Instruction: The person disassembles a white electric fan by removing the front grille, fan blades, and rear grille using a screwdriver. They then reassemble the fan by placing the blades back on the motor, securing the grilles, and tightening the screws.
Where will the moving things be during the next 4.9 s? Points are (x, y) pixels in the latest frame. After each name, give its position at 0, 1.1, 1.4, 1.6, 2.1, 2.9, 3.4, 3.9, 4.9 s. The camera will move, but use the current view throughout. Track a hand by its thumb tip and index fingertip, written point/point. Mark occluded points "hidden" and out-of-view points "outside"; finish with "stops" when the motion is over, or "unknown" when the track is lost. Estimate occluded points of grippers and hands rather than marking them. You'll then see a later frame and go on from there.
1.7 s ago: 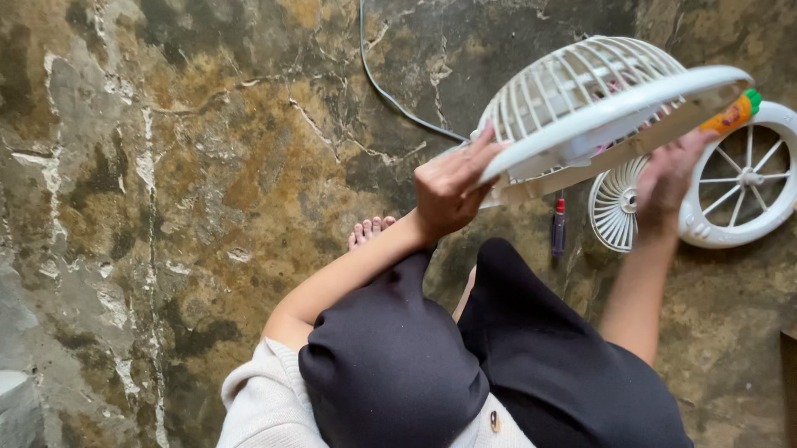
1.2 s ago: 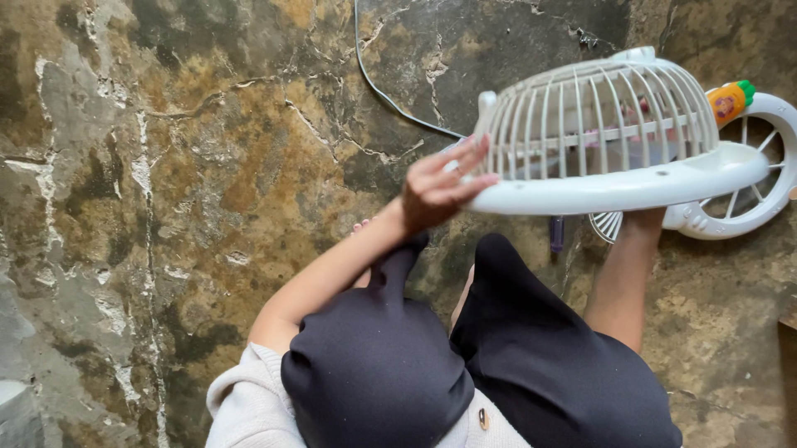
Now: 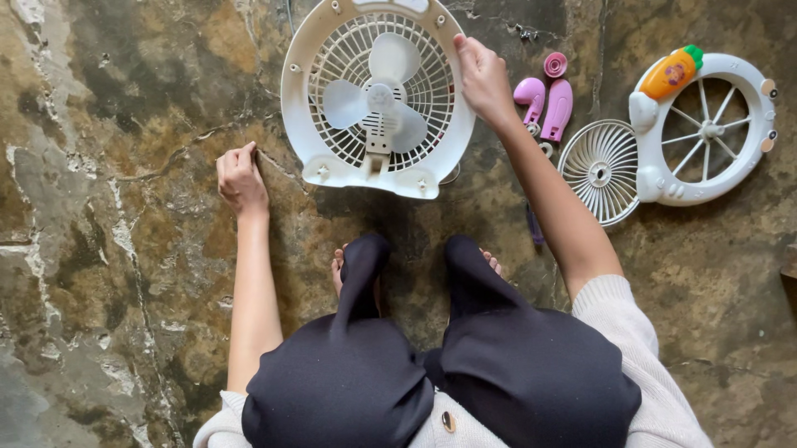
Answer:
white electric fan body with rear grille: (379, 95) (385, 91) (385, 91) (385, 91) (385, 88) (400, 129) (402, 133) stops
translucent three-blade fan propeller: (380, 97) (384, 94) (384, 94) (384, 94) (386, 94) (403, 135) (403, 139) (406, 139) (409, 141)
small metal screw: (255, 148) (460, 86) (533, 42) (533, 41) (540, 37) hidden hidden hidden hidden
left hand: (252, 155)/(251, 147) (426, 98)/(427, 76) (324, 88)/(308, 65) (309, 90)/(277, 69) (299, 85)/(304, 77) (317, 145)/(325, 131) (319, 156)/(323, 141) (322, 159)/(326, 143) (349, 156)/(307, 133)
right hand: (459, 38)/(454, 60) (467, 91)/(465, 88) (543, 48)/(539, 42) (539, 45)/(540, 40) (549, 36)/(545, 29) (432, 150)/(433, 138) (405, 161)/(397, 128) (404, 159)/(421, 126) (411, 157)/(400, 129)

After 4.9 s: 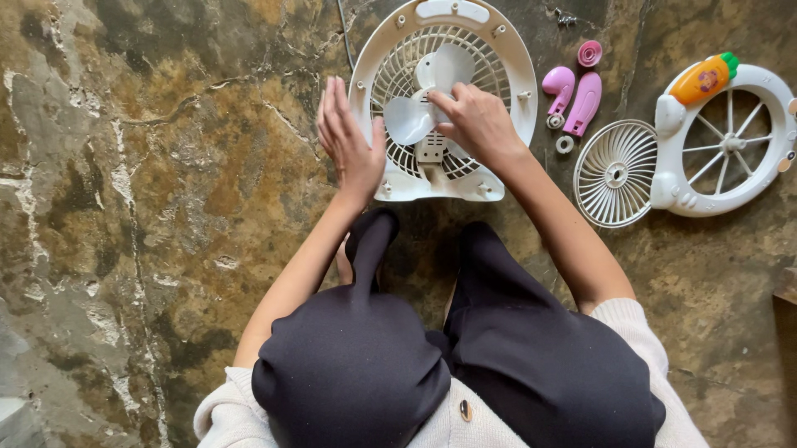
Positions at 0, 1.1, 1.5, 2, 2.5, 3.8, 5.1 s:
white electric fan body with rear grille: (442, 100) (449, 107) (449, 105) (447, 109) (448, 108) (445, 105) (458, 114)
left hand: (378, 115)/(338, 83) (449, 166)/(445, 145) (446, 160)/(446, 134) (444, 162)/(446, 136) (439, 165)/(447, 141) (410, 139)/(406, 99) (441, 141)/(436, 100)
right hand: (440, 125)/(433, 93) (446, 135)/(445, 106) (443, 130)/(443, 105) (438, 131)/(439, 101) (444, 141)/(444, 109) (464, 126)/(422, 118) (441, 149)/(456, 109)

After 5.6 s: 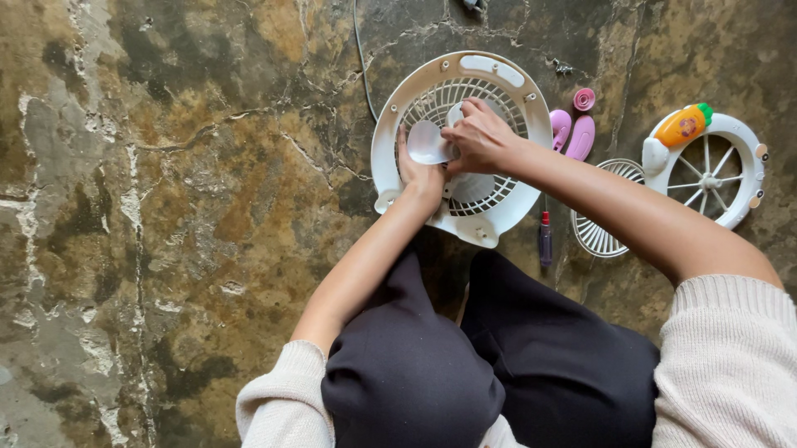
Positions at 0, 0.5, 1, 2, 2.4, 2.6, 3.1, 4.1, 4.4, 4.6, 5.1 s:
white electric fan body with rear grille: (461, 147) (465, 145) (462, 141) (474, 125) (470, 127) (469, 128) (465, 129) (467, 134) (479, 128) (473, 123) (478, 115)
translucent three-blade fan propeller: (455, 141) (456, 141) (463, 146) (473, 130) (470, 131) (470, 134) (468, 136) (465, 139) (469, 132) (480, 130) hidden
left hand: (443, 162)/(438, 132) (448, 160)/(438, 134) (463, 168)/(454, 119) (467, 168)/(454, 115) (443, 140)/(490, 120) (453, 146)/(494, 132) (451, 136)/(476, 126) (404, 114)/(396, 98) (449, 115)/(439, 94) (492, 107)/(476, 87) (516, 96)/(498, 77)
right hand: (452, 177)/(457, 142) (454, 176)/(456, 142) (476, 127)/(477, 108) (512, 129)/(520, 95) (508, 169)/(493, 140) (483, 187)/(486, 143) (470, 170)/(474, 135) (443, 160)/(460, 126) (467, 147)/(479, 118) (473, 137)/(482, 110) (490, 136)/(491, 112)

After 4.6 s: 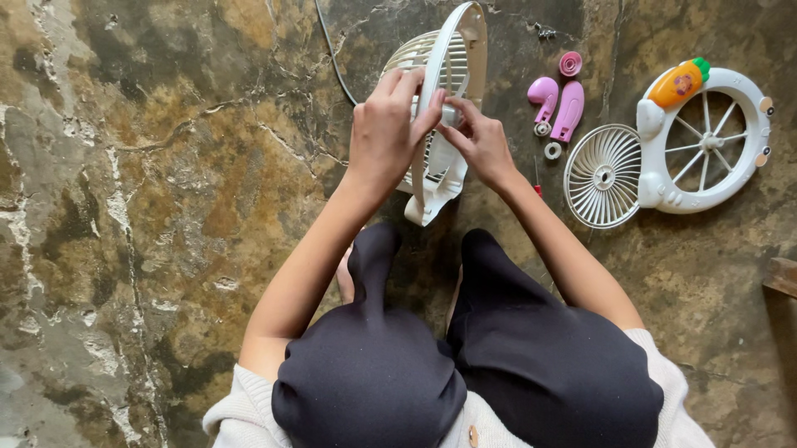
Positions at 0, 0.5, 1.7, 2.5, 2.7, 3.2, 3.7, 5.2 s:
white electric fan body with rear grille: (432, 112) (439, 103) (433, 123) (435, 129) (432, 128) (428, 124) (432, 125) (430, 131)
translucent three-blade fan propeller: (446, 117) hidden (432, 125) (431, 129) (429, 128) (426, 121) (428, 127) (429, 133)
left hand: (442, 96)/(425, 76) (467, 81)/(447, 63) (422, 163)/(415, 118) (443, 163)/(416, 108) (438, 164)/(419, 110) (429, 165)/(411, 105) (434, 163)/(418, 107) (426, 152)/(427, 110)
right hand: (438, 125)/(445, 96) (458, 122)/(457, 96) (421, 143)/(429, 122) (428, 154)/(434, 132) (422, 149)/(430, 124) (426, 131)/(431, 116) (426, 139)/(418, 112) (425, 156)/(419, 123)

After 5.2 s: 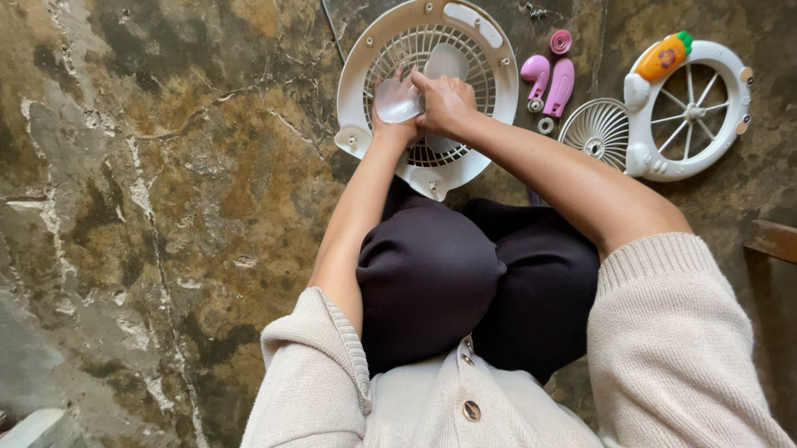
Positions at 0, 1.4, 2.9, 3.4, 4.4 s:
white electric fan body with rear grille: (427, 95) (424, 92) (427, 98) (425, 96) (447, 53)
left hand: (424, 118)/(424, 76) (429, 123)/(414, 72) (422, 123)/(412, 70) (421, 123)/(408, 77) (364, 65)/(361, 26)
right hand: (422, 118)/(417, 84) (427, 121)/(417, 89) (426, 117)/(423, 87) (422, 111)/(426, 86) (455, 82)/(443, 65)

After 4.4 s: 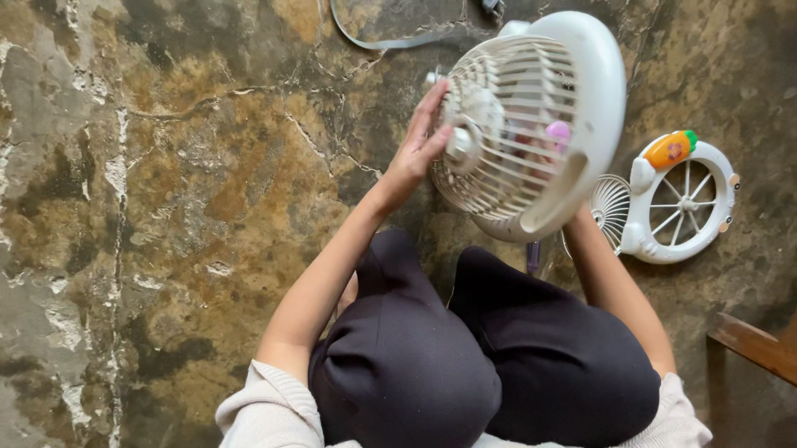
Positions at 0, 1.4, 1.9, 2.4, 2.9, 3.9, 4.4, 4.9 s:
white electric fan body with rear grille: (526, 127) (556, 138) (492, 141) (493, 144) (479, 164) (469, 170) stops
translucent three-blade fan propeller: hidden (556, 137) (488, 142) (483, 149) (476, 161) (463, 163) stops
left hand: (447, 128)/(444, 81) (474, 157)/(456, 93) (425, 100)/(447, 119) (453, 170)/(451, 155) (459, 116)/(486, 74) (459, 83)/(481, 75) (457, 89)/(475, 80) (457, 97)/(477, 85)
right hand: (520, 152)/(508, 130) (541, 145)/(513, 136) (489, 133)/(501, 135) (466, 144)/(493, 142) (462, 177)/(468, 157) (449, 180)/(461, 160) (451, 180)/(463, 159) (463, 172)/(457, 163)

